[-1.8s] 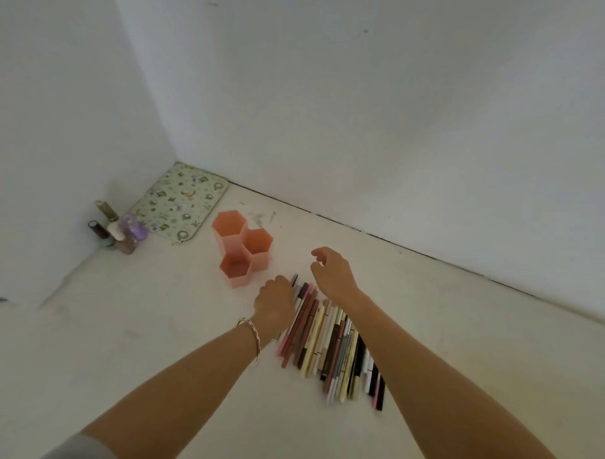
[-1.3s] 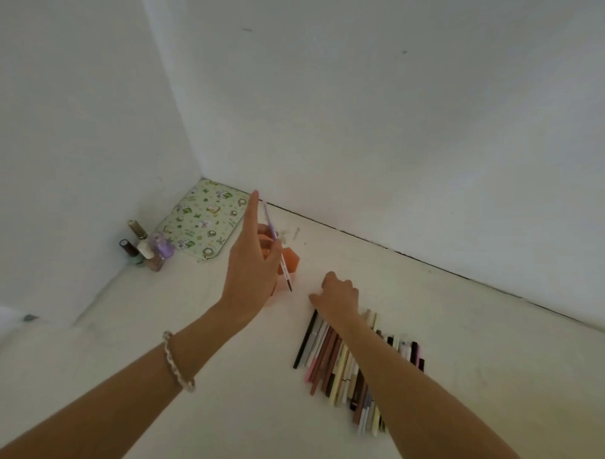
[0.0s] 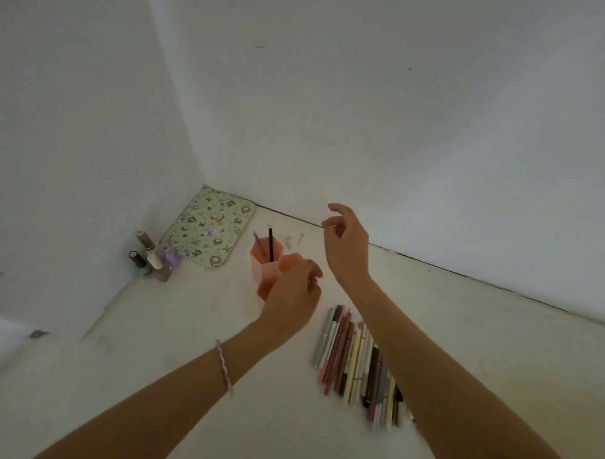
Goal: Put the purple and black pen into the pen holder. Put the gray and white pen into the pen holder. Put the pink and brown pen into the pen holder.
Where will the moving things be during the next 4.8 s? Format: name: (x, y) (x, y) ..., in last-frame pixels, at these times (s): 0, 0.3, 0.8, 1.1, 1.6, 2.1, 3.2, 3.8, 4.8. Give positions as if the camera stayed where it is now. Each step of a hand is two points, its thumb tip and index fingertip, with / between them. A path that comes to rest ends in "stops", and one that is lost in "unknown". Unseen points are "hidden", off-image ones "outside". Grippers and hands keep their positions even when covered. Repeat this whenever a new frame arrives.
thick gray pen: (323, 337) (322, 309) (320, 249) (309, 250) (291, 252) (253, 227) (260, 249) stops
white pen with dark brown cap: (331, 336) (331, 336) (331, 336) (331, 336) (327, 326) (350, 244) (259, 255) stops
bright pink pen: (333, 346) (333, 346) (333, 346) (333, 346) (333, 346) (333, 346) (333, 346) (327, 283) hidden
reddish-brown pen: (337, 357) (337, 357) (337, 357) (337, 357) (337, 357) (337, 357) (337, 357) (337, 357) (331, 228)
left hand: (312, 281)/(320, 276) (330, 313)/(326, 307) (317, 231)/(314, 212) (303, 230)/(300, 214) (286, 234)/(282, 216) (246, 213)/(243, 196) (342, 320)/(333, 319) (328, 270)/(322, 255) (255, 225)/(252, 207)
right hand: (334, 228)/(328, 207) (381, 260)/(372, 248) (340, 305)/(355, 310) (338, 302)/(350, 311) (334, 299)/(339, 308) (372, 220)/(374, 223) (382, 259)/(376, 254) (361, 310)/(368, 319) (365, 195)/(364, 205)

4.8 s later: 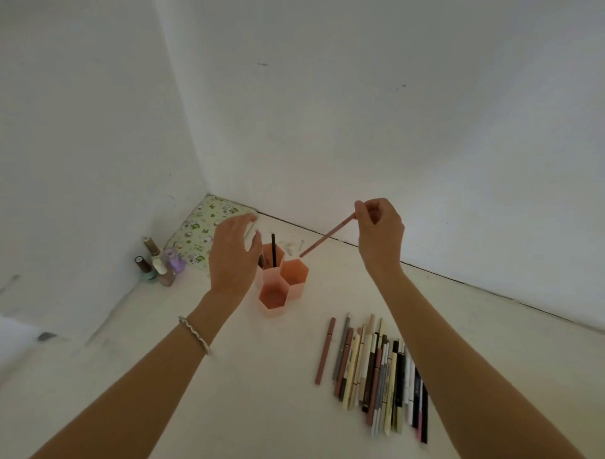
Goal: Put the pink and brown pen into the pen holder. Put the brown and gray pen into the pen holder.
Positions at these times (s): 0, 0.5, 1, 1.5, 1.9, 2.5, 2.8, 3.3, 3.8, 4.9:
reddish-brown pen: (329, 235) (282, 252) (282, 252) (282, 252) (282, 252) (282, 252) (282, 252) (282, 252) (282, 252) hidden
reddish-brown pen: (325, 350) (325, 350) (324, 319) (323, 280) (252, 230) hidden hidden hidden hidden hidden
slim gray pen: (341, 347) (341, 347) (341, 347) (341, 347) (342, 252) (278, 250) hidden hidden hidden hidden
brown pen: (343, 362) (343, 362) (343, 362) (343, 362) (343, 362) (343, 362) (343, 362) (343, 362) (333, 309) hidden
cream yellow pen: (352, 371) (352, 371) (352, 371) (352, 371) (352, 371) (352, 371) (352, 371) (352, 371) (352, 371) (304, 240)
left hand: (256, 231)/(253, 214) (267, 242)/(269, 222) (331, 324)/(329, 309) (322, 265)/(329, 242) (249, 220)/(247, 200) (241, 249)/(248, 226) (321, 289)/(326, 280) (350, 329)/(345, 325) (336, 291)/(335, 282) (238, 244)/(241, 229)
right hand: (362, 203)/(361, 213) (291, 236)/(291, 235) (372, 285)/(364, 278) (350, 315)/(347, 310) (372, 226)/(372, 219) (284, 246)/(279, 241) (352, 246)/(343, 234) (394, 287)/(384, 279) (354, 335)/(365, 338) (324, 226)/(328, 218)

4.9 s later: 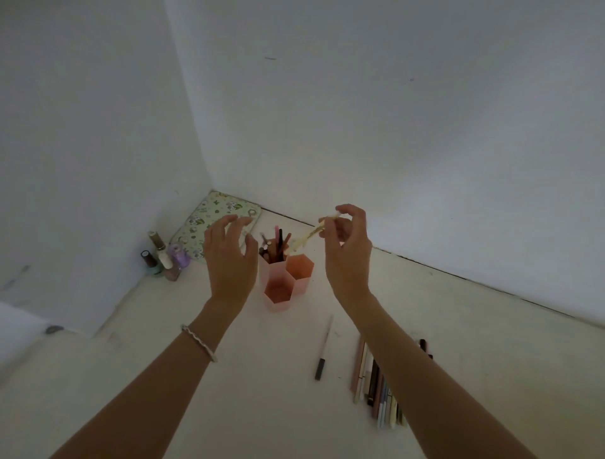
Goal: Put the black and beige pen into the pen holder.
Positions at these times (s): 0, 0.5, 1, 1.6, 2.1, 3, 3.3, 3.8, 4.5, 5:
cream yellow pen: (312, 234) (286, 252) hidden hidden hidden hidden hidden hidden hidden hidden
white pen with black cap: (324, 348) (324, 348) (336, 331) (349, 314) (331, 280) hidden hidden hidden hidden hidden
thick beige pen: hidden hidden (401, 324) (401, 324) (392, 285) (326, 225) (282, 241) (269, 253) stops
dusty pink pen: (358, 363) (358, 363) (358, 363) (358, 363) (358, 363) (358, 363) (358, 363) (358, 363) (359, 304) (349, 260)
left hand: (245, 238)/(248, 223) (317, 290)/(322, 285) (343, 328)/(340, 300) (346, 297)/(352, 265) (325, 267)/(323, 233) (246, 233)/(246, 212) (243, 232)/(246, 207) (350, 322)/(343, 318) (349, 297)/(348, 295) (330, 250)/(327, 222)
right hand: (331, 220)/(336, 211) (340, 243)/(335, 228) (394, 295)/(390, 298) (373, 320)/(374, 322) (374, 293)/(377, 306) (339, 216)/(357, 196) (289, 238)/(284, 227) (390, 267)/(380, 253) (377, 295)/(371, 292) (355, 299)/(359, 311)

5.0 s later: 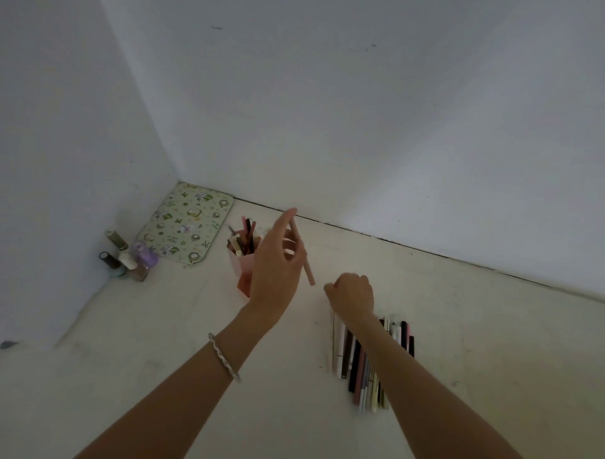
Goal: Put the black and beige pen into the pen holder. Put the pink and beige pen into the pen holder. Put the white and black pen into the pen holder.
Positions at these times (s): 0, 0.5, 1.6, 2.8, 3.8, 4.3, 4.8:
dusty pink pen: (302, 252) (212, 227) hidden hidden hidden hidden hidden
slim beige pen with dark rings: (334, 341) (302, 236) hidden hidden hidden hidden hidden
white pen: (340, 349) (340, 349) (340, 349) (324, 286) (237, 237) hidden hidden
slim white pen: hidden (354, 339) (354, 339) (346, 334) (324, 239) (248, 240) hidden
left hand: (300, 239)/(295, 209) (230, 218)/(230, 198) (342, 315)/(340, 301) (325, 293)/(322, 263) (237, 231)/(238, 227) (186, 230)/(189, 207) (332, 307)/(334, 297)
right hand: (334, 286)/(338, 298) (344, 196)/(346, 194) (373, 245)/(360, 241) (333, 310)/(346, 302) (339, 220)/(343, 209) (253, 232)/(254, 231) (366, 245)/(357, 230)

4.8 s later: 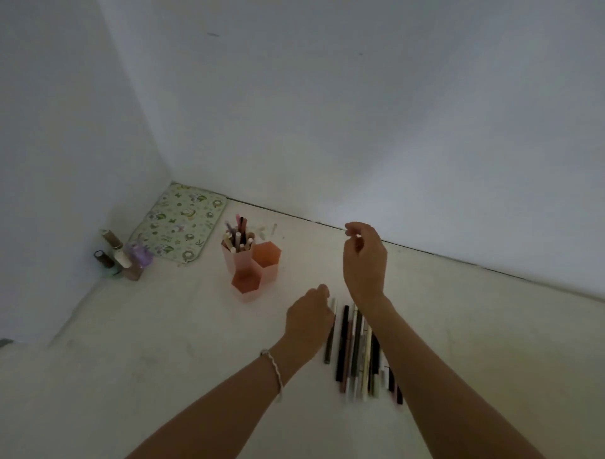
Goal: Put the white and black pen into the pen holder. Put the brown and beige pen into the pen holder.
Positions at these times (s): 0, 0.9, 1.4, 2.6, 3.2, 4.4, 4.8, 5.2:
dark brown pen with white cap: (330, 334) (326, 269) (219, 217) hidden hidden hidden hidden hidden
thick black pen: (342, 344) (340, 342) (323, 242) hidden hidden hidden hidden hidden
thick reddish-brown pen: (347, 358) (347, 358) (347, 358) (347, 358) (341, 380) (227, 215) (231, 227) hidden
golden beige pen: hidden hidden (355, 321) (355, 321) (355, 321) (344, 252) (317, 236) (297, 228)
left hand: (324, 301)/(326, 293) (322, 258)/(320, 229) (216, 210)/(199, 183) (309, 301)/(314, 290) (354, 332)/(343, 327) (212, 197)/(205, 186) (236, 214)/(233, 201) (246, 235)/(245, 235)
right hand: (356, 241)/(347, 227) (339, 302)/(337, 301) (342, 219)/(342, 211) (341, 236)/(326, 219) (396, 283)/(384, 263) (371, 210)/(370, 204) (353, 206)/(354, 199) (341, 199)/(341, 191)

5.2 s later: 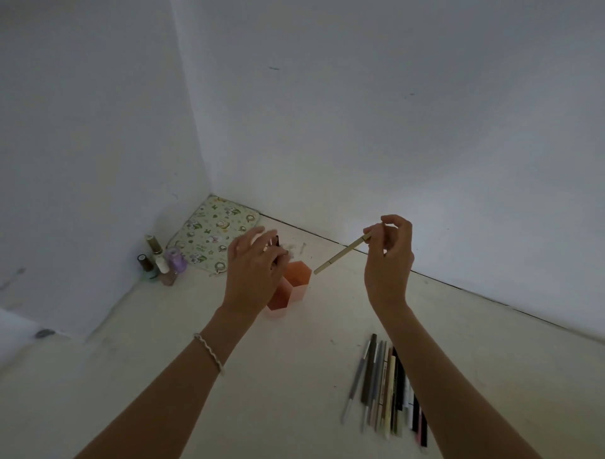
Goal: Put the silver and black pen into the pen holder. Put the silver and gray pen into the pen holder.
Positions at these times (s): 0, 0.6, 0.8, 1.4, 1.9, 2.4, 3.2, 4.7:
golden beige pen: (341, 254) (286, 241) hidden hidden hidden hidden hidden hidden
silver pen with clear cap: (356, 380) (356, 380) (356, 380) (356, 380) (357, 289) (310, 233) (304, 255) (304, 255)
brownish-black pen: (369, 369) (369, 369) (369, 369) (369, 369) (369, 369) (392, 299) (305, 268) (309, 266)
silver pen with clear cap: (373, 383) (373, 383) (373, 383) (373, 383) (373, 383) (373, 383) (373, 383) (366, 306)
left hand: (282, 253)/(281, 253) (228, 243)/(233, 225) (238, 248)/(243, 229) (363, 366)/(361, 340) (352, 279)/(351, 241) (310, 220)/(310, 206) (292, 224)/(299, 199) (360, 276)/(356, 275)
right hand: (381, 228)/(381, 220) (297, 228)/(293, 222) (282, 255)/(274, 238) (431, 290)/(419, 274) (371, 328)/(387, 337) (398, 269)/(407, 285) (314, 249)/(314, 250) (378, 336)/(392, 336)

